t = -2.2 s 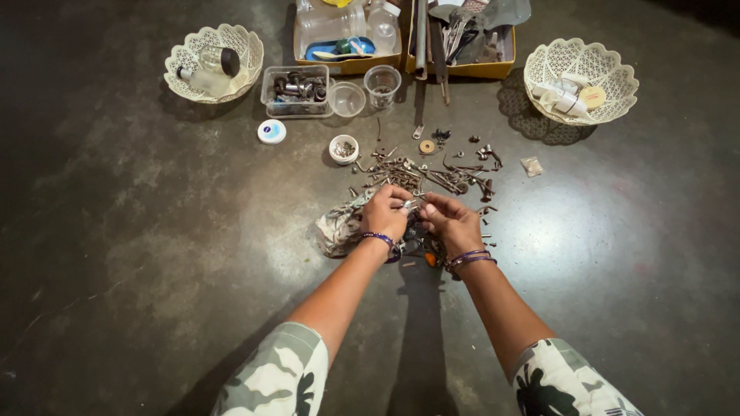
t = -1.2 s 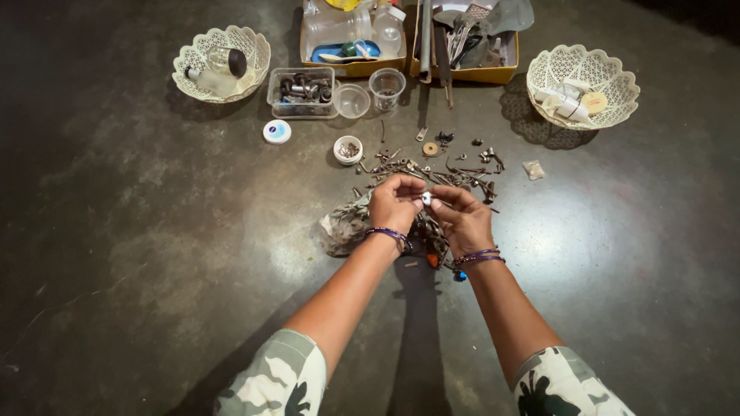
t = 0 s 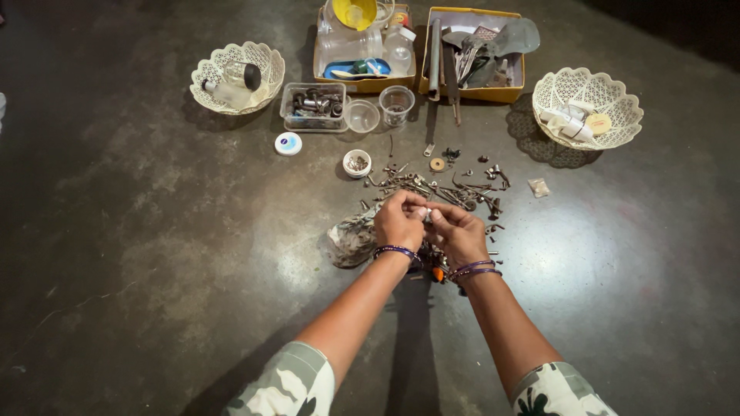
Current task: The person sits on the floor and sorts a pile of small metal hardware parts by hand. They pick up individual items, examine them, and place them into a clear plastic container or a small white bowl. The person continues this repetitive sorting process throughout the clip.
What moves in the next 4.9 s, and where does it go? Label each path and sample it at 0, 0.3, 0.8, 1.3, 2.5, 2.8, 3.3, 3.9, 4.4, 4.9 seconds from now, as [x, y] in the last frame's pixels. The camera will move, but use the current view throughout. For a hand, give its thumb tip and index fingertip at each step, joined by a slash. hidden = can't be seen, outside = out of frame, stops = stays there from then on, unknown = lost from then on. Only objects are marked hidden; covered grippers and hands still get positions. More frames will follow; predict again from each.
shiny metal socket: [428, 215] [423, 213] [422, 212] [419, 202] [332, 133] [333, 111] [331, 116] [334, 116] stops
left hand: [424, 209]/[420, 203] [421, 208]/[416, 207] [416, 200]/[408, 210] [412, 198]/[409, 198] [305, 129]/[311, 122] [297, 132]/[300, 118] [297, 134]/[300, 118] [323, 136]/[329, 125] [379, 143]/[391, 134] [415, 186]/[424, 174]
right hand: [435, 212]/[427, 205] [430, 213]/[427, 206] [427, 214]/[423, 206] [425, 204]/[421, 196] [332, 129]/[333, 129] [330, 103]/[333, 101] [335, 118]/[335, 110] [350, 128]/[351, 121] [408, 155]/[405, 150] [451, 180]/[445, 172]

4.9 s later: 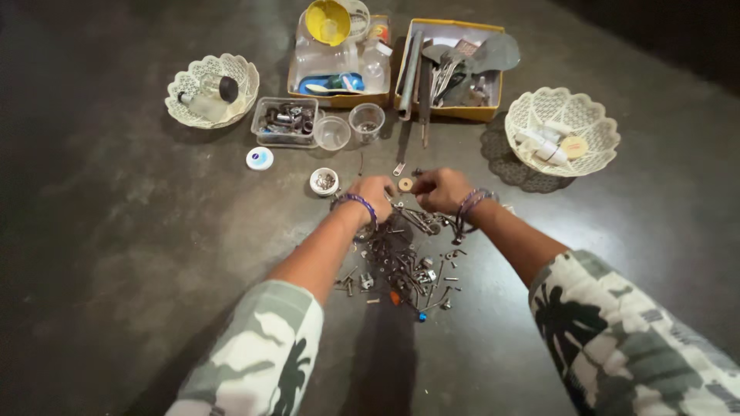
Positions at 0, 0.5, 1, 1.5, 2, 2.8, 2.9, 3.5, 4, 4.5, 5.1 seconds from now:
small brassy metal fitting: hidden hidden hidden hidden [381, 255] [375, 242] [378, 238] [393, 230] [399, 227] [395, 223] [402, 213]
left hand: [382, 205]/[393, 192] [370, 238]/[367, 213] [388, 266]/[399, 234] [388, 276]/[389, 259] [353, 257]/[362, 246] [370, 245]/[366, 232] [373, 242]/[370, 231] [374, 244]/[371, 232] [390, 223]/[389, 222] [389, 225]/[386, 216] [397, 210]/[393, 206]
right hand: [421, 200]/[416, 191] [416, 203]/[407, 195] [422, 220]/[411, 211] [412, 247]/[416, 237] [423, 265]/[424, 251] [407, 234]/[403, 228] [401, 231]/[399, 233] [403, 230]/[396, 227] [406, 226]/[398, 218] [408, 220]/[394, 215] [411, 215]/[399, 204]

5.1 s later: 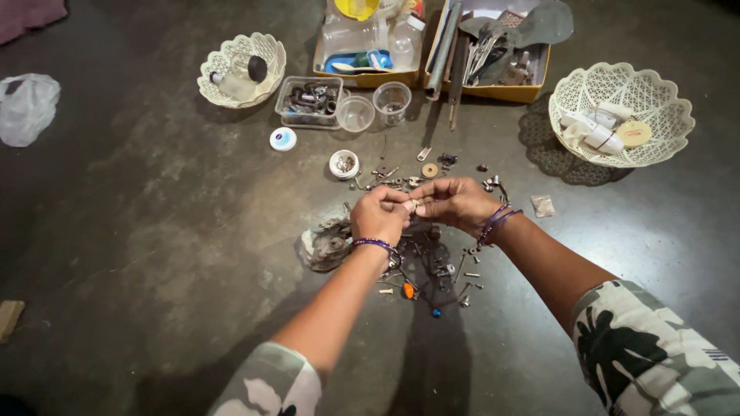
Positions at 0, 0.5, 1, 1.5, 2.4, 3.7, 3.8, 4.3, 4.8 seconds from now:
small brassy metal fitting: [414, 207] [397, 186] [351, 181] [312, 170] [313, 113] hidden hidden hidden hidden
left hand: [409, 204]/[406, 199] [395, 183]/[394, 174] [353, 172]/[351, 173] [310, 172]/[313, 162] [282, 152]/[289, 139] [326, 163]/[332, 149] [339, 168]/[348, 157] [395, 214]/[406, 210] [402, 228]/[417, 228]
right hand: [423, 209]/[412, 197] [408, 181]/[397, 177] [353, 185]/[353, 171] [317, 178]/[318, 164] [312, 113]/[318, 106] [348, 153]/[355, 138] [357, 164]/[362, 149] [419, 233]/[423, 220] [437, 275]/[441, 268]

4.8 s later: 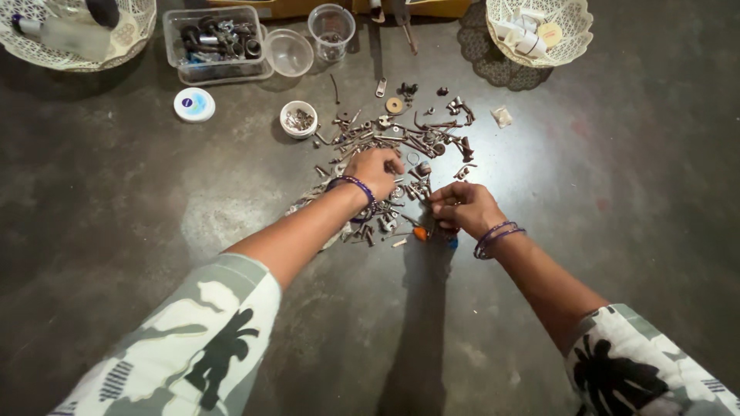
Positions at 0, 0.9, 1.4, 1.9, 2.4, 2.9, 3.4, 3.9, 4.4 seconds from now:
small dark metal fastener: hidden hidden hidden hidden hidden hidden hidden [446, 157] [387, 145]
left hand: [387, 174]/[401, 170] [363, 178]/[387, 140] [413, 176]/[433, 158] [383, 166]/[408, 151] [409, 175]/[435, 165] [382, 169]/[405, 155] [376, 158]/[394, 142] [353, 171]/[369, 161] [380, 148]/[386, 131]
right hand: [437, 209]/[433, 203] [444, 201]/[441, 196] [433, 210]/[429, 202] [447, 194]/[443, 183] [450, 196]/[444, 169] [461, 191]/[451, 168] [448, 185]/[445, 167] [438, 159]/[440, 154] [399, 146]/[395, 132]

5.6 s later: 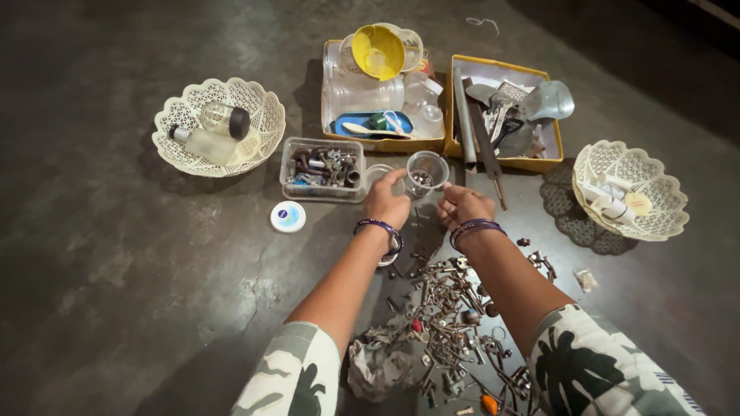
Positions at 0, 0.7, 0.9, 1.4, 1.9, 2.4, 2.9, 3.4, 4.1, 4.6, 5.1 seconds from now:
silver metal clamp bracket: hidden hidden hidden [590, 406] [590, 406] [590, 406] [585, 388] [590, 386] [599, 371] [617, 382] [596, 362]
long rusty bolt: hidden hidden hidden [547, 330] [539, 330] [531, 331] hidden hidden hidden hidden hidden
left hand: [400, 201]/[403, 172] [417, 209]/[418, 185] [442, 214]/[449, 194] [502, 253]/[506, 238] [498, 352]/[509, 343] [458, 352]/[472, 323] [516, 368]/[512, 345] [515, 359]/[510, 344] [521, 343]/[511, 333] [544, 351]/[546, 349] [524, 342]/[514, 334]
right hand: [447, 185]/[448, 188] [454, 207]/[452, 206] [473, 238]/[471, 235] [536, 246]/[530, 243] [510, 337]/[499, 320] [548, 353]/[537, 346] [523, 353]/[515, 336] [531, 349]/[518, 347] [537, 339]/[521, 329] [529, 336]/[519, 335] [531, 328]/[517, 322]

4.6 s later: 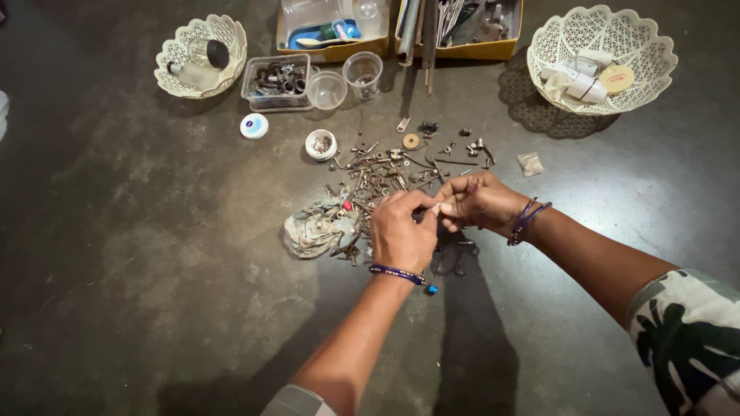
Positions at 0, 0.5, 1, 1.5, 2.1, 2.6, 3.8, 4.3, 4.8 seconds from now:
silver metal clamp bracket: [437, 208] [429, 196] [425, 195] [417, 194] [422, 190] [427, 192] [386, 160] [269, 135] [217, 83]
left hand: [432, 208]/[430, 204] [428, 207]/[420, 201] [415, 196]/[409, 196] [405, 187]/[402, 201] [406, 194]/[410, 187] [404, 195]/[409, 184] [395, 155]/[388, 149] [315, 132]/[312, 128] [253, 91]/[250, 89]
right hand: [443, 206]/[437, 207] [440, 196]/[432, 194] [433, 190]/[426, 190] [425, 194]/[419, 187] [434, 193]/[420, 181] [438, 189]/[422, 179] [405, 158]/[400, 155] [317, 132]/[320, 129] [272, 148]/[281, 139]

